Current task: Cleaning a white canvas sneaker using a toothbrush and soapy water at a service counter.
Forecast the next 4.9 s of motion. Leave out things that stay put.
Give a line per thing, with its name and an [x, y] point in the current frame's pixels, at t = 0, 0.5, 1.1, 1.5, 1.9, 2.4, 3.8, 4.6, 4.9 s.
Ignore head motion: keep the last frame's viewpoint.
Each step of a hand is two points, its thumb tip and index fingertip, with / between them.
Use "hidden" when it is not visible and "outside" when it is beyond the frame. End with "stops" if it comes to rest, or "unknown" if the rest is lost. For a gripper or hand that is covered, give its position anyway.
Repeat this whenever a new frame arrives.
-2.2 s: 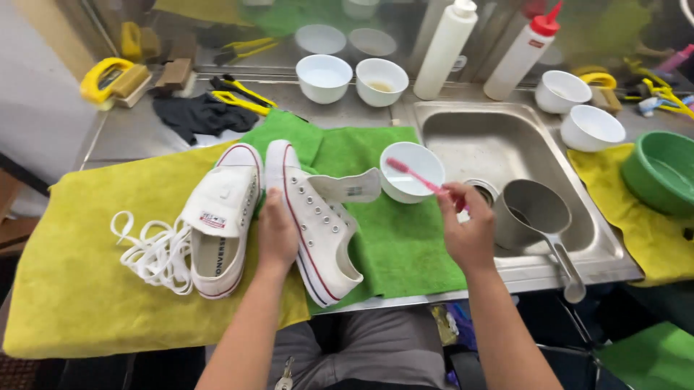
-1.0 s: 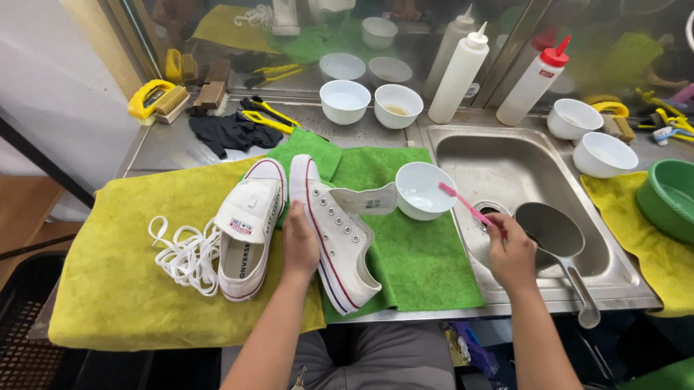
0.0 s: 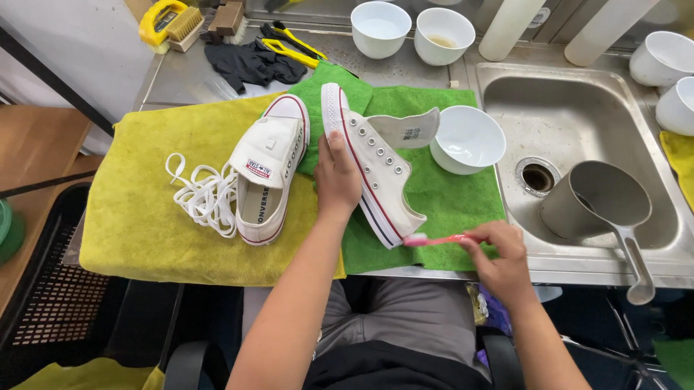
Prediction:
pink toothbrush: [447, 239] [457, 227] [450, 234] [442, 234] [453, 240] [490, 150] [443, 235] [439, 243] [423, 225]
left hand: [332, 133]/[339, 131] [333, 132]/[340, 130] [332, 135]/[342, 134] [334, 132]/[345, 137] [337, 129]/[346, 136] [333, 134]/[351, 143] [336, 132]/[350, 144] [338, 127]/[347, 137] [337, 128]/[347, 138]
right hand: [466, 236]/[468, 234] [465, 236]/[469, 235] [469, 234]/[473, 236] [455, 234]/[462, 233] [474, 237]/[478, 233] [504, 154]/[518, 159] [461, 237]/[472, 236] [451, 245]/[460, 243] [437, 229]/[445, 227]

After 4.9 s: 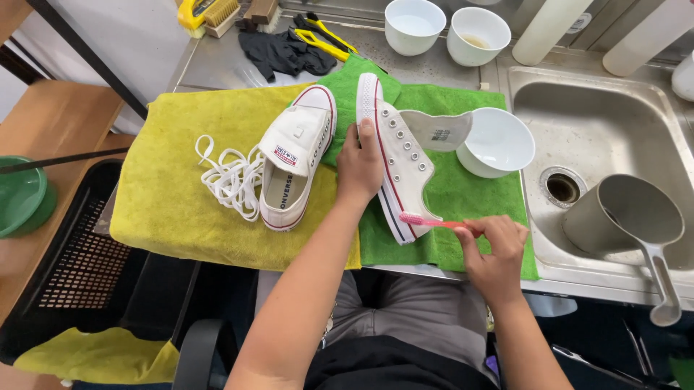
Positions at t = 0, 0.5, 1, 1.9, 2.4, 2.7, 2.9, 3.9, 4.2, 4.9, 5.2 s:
white canvas sneaker: [399, 163] [400, 161] [401, 163] [390, 168] [392, 166] [394, 166] [392, 166] [391, 165] [393, 164] [391, 168] [395, 182]
pink toothbrush: [442, 223] [442, 220] [443, 231] [437, 245] [449, 233] [436, 246] [447, 239] [462, 234] [463, 234] [517, 214] [539, 153]
left hand: [366, 120]/[373, 131] [370, 118]/[376, 131] [370, 117]/[377, 131] [351, 129]/[353, 125] [355, 128]/[356, 123] [355, 126]/[357, 122] [354, 127]/[357, 123] [354, 127]/[357, 123] [355, 126]/[358, 122] [353, 126]/[359, 121] [338, 126]/[383, 144]
right hand: [456, 229]/[464, 228] [456, 227]/[464, 226] [455, 233]/[463, 229] [458, 242]/[465, 240] [457, 240]/[464, 241] [450, 249]/[459, 248] [461, 242]/[468, 243] [466, 245]/[474, 242] [474, 241]/[481, 241] [525, 222]/[529, 223] [560, 170]/[566, 165]

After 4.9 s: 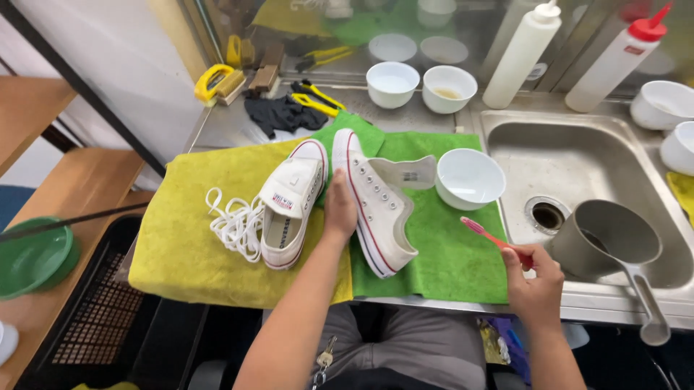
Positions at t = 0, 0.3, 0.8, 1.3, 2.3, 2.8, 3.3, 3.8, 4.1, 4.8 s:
white canvas sneaker: [376, 206] [373, 218] [343, 225] [338, 225] [381, 224] [386, 216] [376, 216] [362, 213] [354, 211] [350, 212]
pink toothbrush: [496, 241] [510, 185] [500, 185] [518, 175] [548, 216] [492, 290] [480, 284] [473, 273] [464, 272] [474, 266]
left hand: [339, 172]/[347, 167] [321, 175]/[361, 186] [280, 207]/[307, 173] [276, 213]/[297, 174] [312, 200]/[346, 169] [319, 212]/[339, 172] [310, 213]/[328, 173] [292, 217]/[317, 167] [281, 216]/[305, 167] [276, 216]/[307, 167]
right hand: [503, 248]/[508, 248] [530, 198]/[536, 194] [537, 191]/[525, 202] [539, 192]/[536, 189] [554, 231]/[547, 236] [512, 295]/[509, 296] [497, 288]/[496, 291] [487, 280]/[484, 283] [480, 280]/[478, 279] [489, 271]/[491, 274]

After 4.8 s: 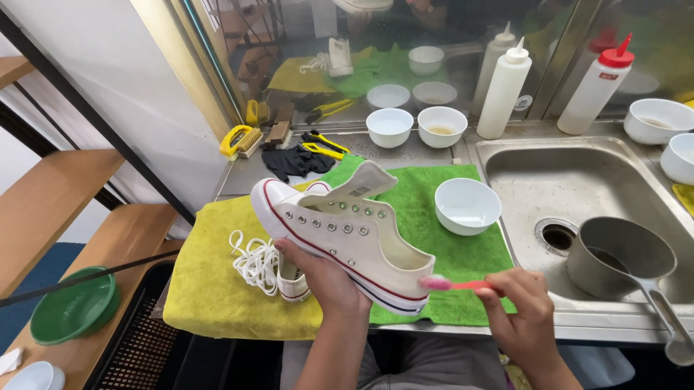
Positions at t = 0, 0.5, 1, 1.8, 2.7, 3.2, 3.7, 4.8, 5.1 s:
white canvas sneaker: [345, 241] [347, 240] [347, 244] [343, 246] [317, 248] [301, 248] [277, 246] [266, 268] [235, 273]
pink toothbrush: [465, 285] [449, 294] [453, 288] [450, 288] [442, 294] [426, 289] [427, 267] [459, 196] [480, 191]
left hand: [280, 246]/[308, 205] [280, 247]/[306, 207] [278, 247]/[307, 205] [274, 248]/[303, 206] [250, 278]/[275, 208] [243, 302]/[255, 230] [209, 299]/[226, 236] [180, 297]/[215, 227] [151, 310]/[186, 237]
right hand: [478, 288]/[482, 292] [469, 297]/[474, 298] [476, 284]/[481, 287] [470, 285]/[477, 288] [457, 297]/[459, 297] [450, 289]/[456, 291] [437, 274]/[440, 277] [473, 215]/[475, 218] [493, 202]/[502, 190]

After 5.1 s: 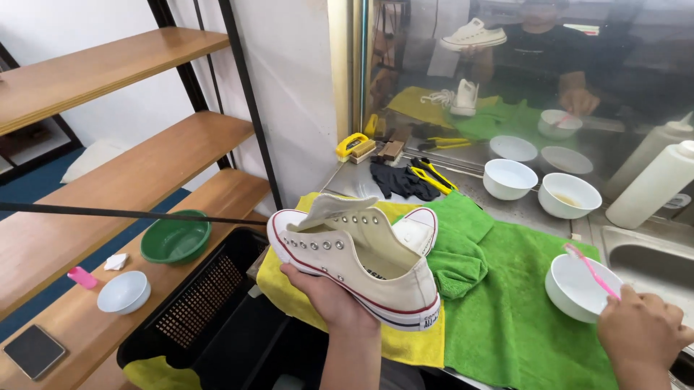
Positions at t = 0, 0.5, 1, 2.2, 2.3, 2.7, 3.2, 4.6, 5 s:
white canvas sneaker: [354, 263] [347, 218] [420, 197] [493, 328] [491, 371] outside outside [467, 375] outside
pink toothbrush: [596, 276] [624, 292] [624, 292] [624, 292] [624, 292] [624, 292] [624, 292] [609, 282] [606, 279]
small green cloth: [458, 247] [458, 238] [481, 218] [465, 242] stops
left hand: [284, 267]/[321, 217] [305, 219]/[313, 211] [415, 211]/[374, 188] [455, 303]/[509, 290] [500, 321]/[545, 319] [508, 356]/[521, 381] [420, 315]/[433, 326] [429, 371]/[400, 349] [375, 382]/[403, 382]
right hand: [609, 294]/[622, 285] [465, 254]/[466, 252] [462, 251]/[463, 242] [578, 376]/[527, 351] [594, 382]/[526, 346] [591, 384]/[512, 347] outside/[575, 360] [604, 296]/[620, 289] [598, 294]/[624, 292]

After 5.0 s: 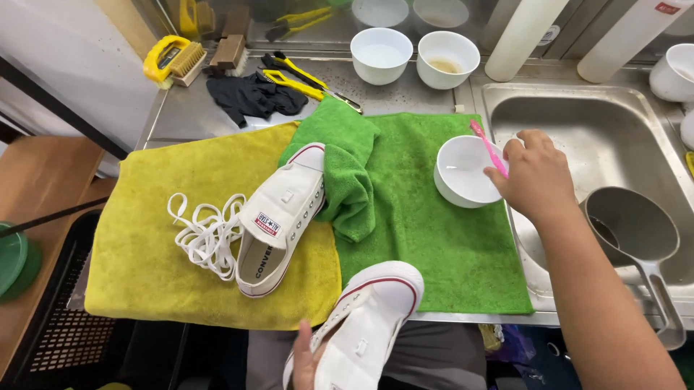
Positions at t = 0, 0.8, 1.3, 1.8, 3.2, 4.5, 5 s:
white canvas sneaker: [363, 327] [359, 339] [361, 339] [358, 345] [349, 361] stops
pink toothbrush: [493, 154] [508, 181] [506, 182] [499, 185] [450, 348] [443, 346] [434, 341]
left hand: [289, 349]/[323, 327] [367, 354]/[376, 311] [350, 334]/[392, 323] [355, 339]/[368, 327] [387, 359]/[404, 331] [384, 358]/[398, 329] [386, 355]/[403, 333]
right hand: [487, 171]/[510, 160] [535, 194]/[538, 191] [536, 193]/[536, 195] [524, 190]/[530, 203] [466, 352]/[470, 348] [455, 355]/[460, 355] [447, 352]/[450, 350]

